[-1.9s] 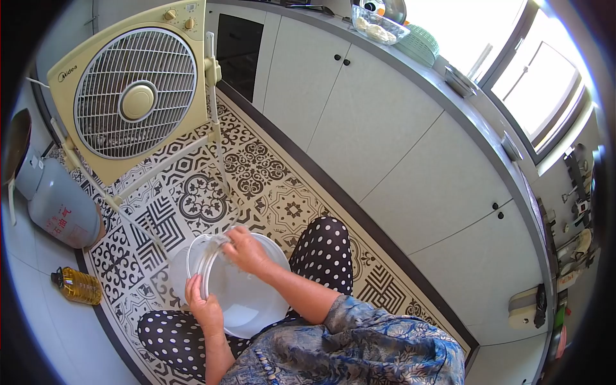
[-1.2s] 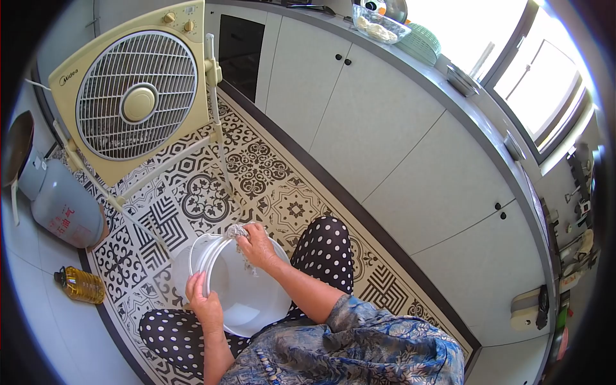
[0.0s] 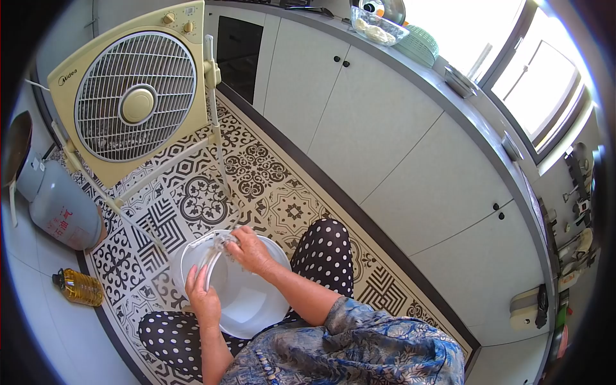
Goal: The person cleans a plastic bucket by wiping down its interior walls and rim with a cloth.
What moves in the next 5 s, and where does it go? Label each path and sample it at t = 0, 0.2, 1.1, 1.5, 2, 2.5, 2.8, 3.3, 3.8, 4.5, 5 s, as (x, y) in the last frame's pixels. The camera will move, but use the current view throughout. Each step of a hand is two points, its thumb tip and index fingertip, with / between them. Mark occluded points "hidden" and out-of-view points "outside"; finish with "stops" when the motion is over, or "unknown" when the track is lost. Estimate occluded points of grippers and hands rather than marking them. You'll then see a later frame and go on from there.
frayed grey cloth: (221, 244) (244, 239) (245, 240) (218, 259) (240, 239) (222, 253) (238, 241) (214, 261) (216, 258) (241, 241) (224, 245)
right hand: (228, 244)/(230, 235) (243, 236)/(247, 231) (243, 237)/(248, 234) (211, 269)/(214, 262) (237, 238)/(242, 236) (227, 246)/(230, 243) (237, 241)/(241, 236) (215, 263)/(219, 258) (217, 258)/(221, 253) (240, 242)/(245, 236) (225, 250)/(230, 240)

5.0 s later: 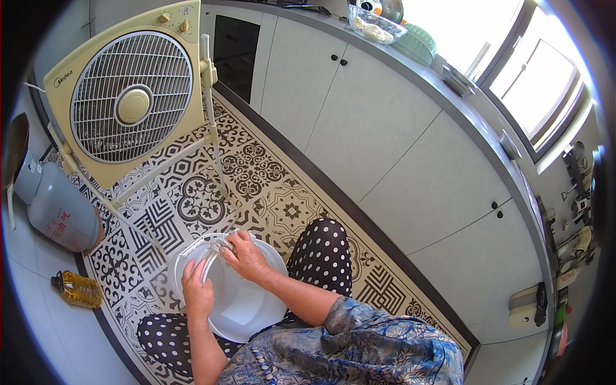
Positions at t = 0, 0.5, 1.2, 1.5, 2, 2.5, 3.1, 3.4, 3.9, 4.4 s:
frayed grey cloth: (221, 246) (224, 250) (215, 263) (237, 243) (215, 269) (233, 252) (251, 248) (239, 253) (231, 241) (253, 250)
left hand: (205, 282)/(201, 262) (207, 293)/(207, 270) (210, 284)/(200, 266) (206, 289)/(198, 267) (211, 290)/(205, 272) (217, 292)/(212, 274) (220, 295)/(213, 277) (218, 289)/(210, 270) (198, 287)/(197, 263) (198, 285)/(198, 262)
right hand: (222, 251)/(228, 241) (225, 255)/(230, 246) (216, 271)/(217, 260) (238, 241)/(242, 236) (212, 277)/(214, 267) (231, 254)/(235, 249) (252, 240)/(255, 237) (241, 247)/(244, 243) (238, 241)/(238, 231) (254, 238)/(255, 233)

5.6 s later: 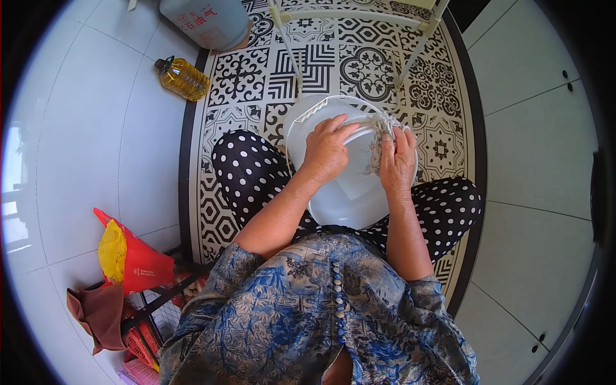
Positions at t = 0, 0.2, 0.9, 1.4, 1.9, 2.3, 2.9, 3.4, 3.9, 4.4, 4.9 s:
frayed grey cloth: (382, 137) (401, 144) (380, 134) (400, 146) (394, 133) (400, 151) (405, 153) (429, 164) (438, 124) (387, 110) (377, 112)
left hand: (342, 147)/(358, 126) (338, 149)/(356, 128) (332, 146)/(348, 125) (331, 144)/(348, 123) (329, 144)/(345, 123) (332, 146)/(348, 126) (332, 147)/(348, 127) (323, 145)/(336, 123) (327, 150)/(342, 128) (327, 150)/(340, 126) unknown
right hand: (388, 137)/(393, 129) (414, 141)/(411, 137) (390, 131)/(393, 122) (411, 143)/(412, 136) (399, 137)/(403, 130) (410, 144)/(409, 140) (427, 140)/(417, 132) (449, 155)/(444, 141) (476, 117)/(465, 99) (417, 88)/(404, 83) (366, 116)/(378, 102)

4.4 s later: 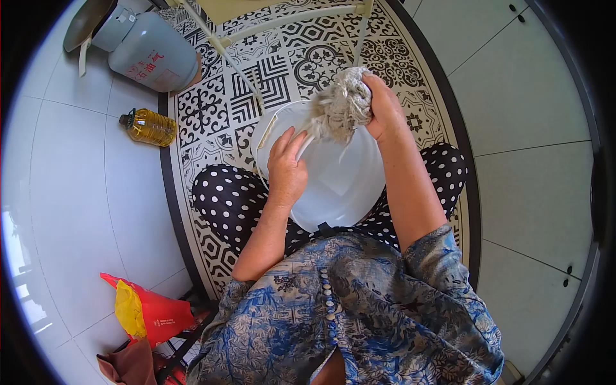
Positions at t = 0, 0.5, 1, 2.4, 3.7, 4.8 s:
white plastic bucket: (321, 166) (324, 168) (327, 171) (334, 170) stops
frayed grey cloth: (343, 104) (333, 109) (302, 118) (376, 124) (316, 104) (332, 99)
right hand: (365, 72)/(352, 72) (324, 116)/(332, 99) (300, 140)/(294, 127) (384, 123)/(389, 120) (322, 107)/(327, 94) (317, 117)/(319, 108)

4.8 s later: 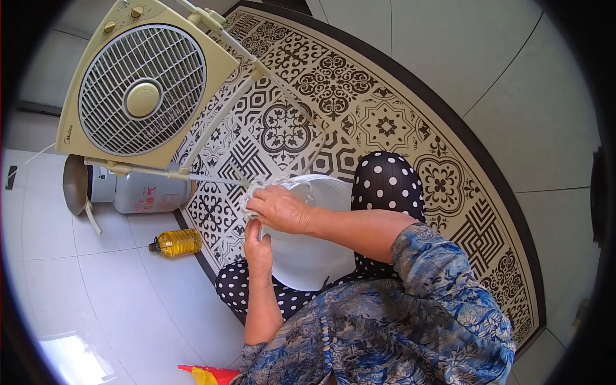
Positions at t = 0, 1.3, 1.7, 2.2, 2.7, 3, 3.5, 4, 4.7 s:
frayed grey cloth: (261, 193) (281, 175) (258, 190) (280, 177) (255, 192) (285, 165) (293, 150) (279, 172) (279, 180)
left hand: (267, 237)/(260, 217) (258, 244)/(249, 223) (268, 232)/(261, 213) (261, 242)/(252, 222) (263, 236)/(258, 217) (261, 240)/(255, 221) (264, 238)/(256, 220) (269, 221)/(257, 208) (269, 194)/(267, 197)
right hand: (256, 216)/(254, 208) (289, 174)/(289, 167) (257, 215)/(251, 208) (289, 174)/(288, 165) (260, 205)/(257, 196) (285, 153)/(284, 148) (305, 118)/(287, 122) (279, 154)/(275, 156) (276, 163)/(273, 163)

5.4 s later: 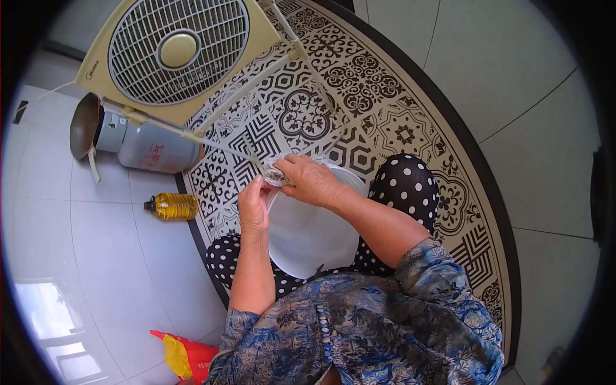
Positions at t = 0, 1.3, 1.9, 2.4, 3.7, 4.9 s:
white plastic bucket: (315, 218) (307, 217) (312, 203) (303, 187) (315, 201) (313, 207)
frayed grey cloth: (277, 172) (342, 167) (351, 159) (340, 145) (314, 133) (331, 145)
left hand: (258, 177)/(269, 179) (257, 211)/(255, 189) (258, 221)/(246, 205) (251, 176)/(256, 157) (271, 208)/(266, 183) (262, 217)/(257, 191)
right hand: (285, 190)/(280, 166) (344, 163)/(352, 154) (354, 152)/(355, 142) (342, 140)/(347, 131) (322, 144)/(325, 130) (335, 148)/(341, 140)

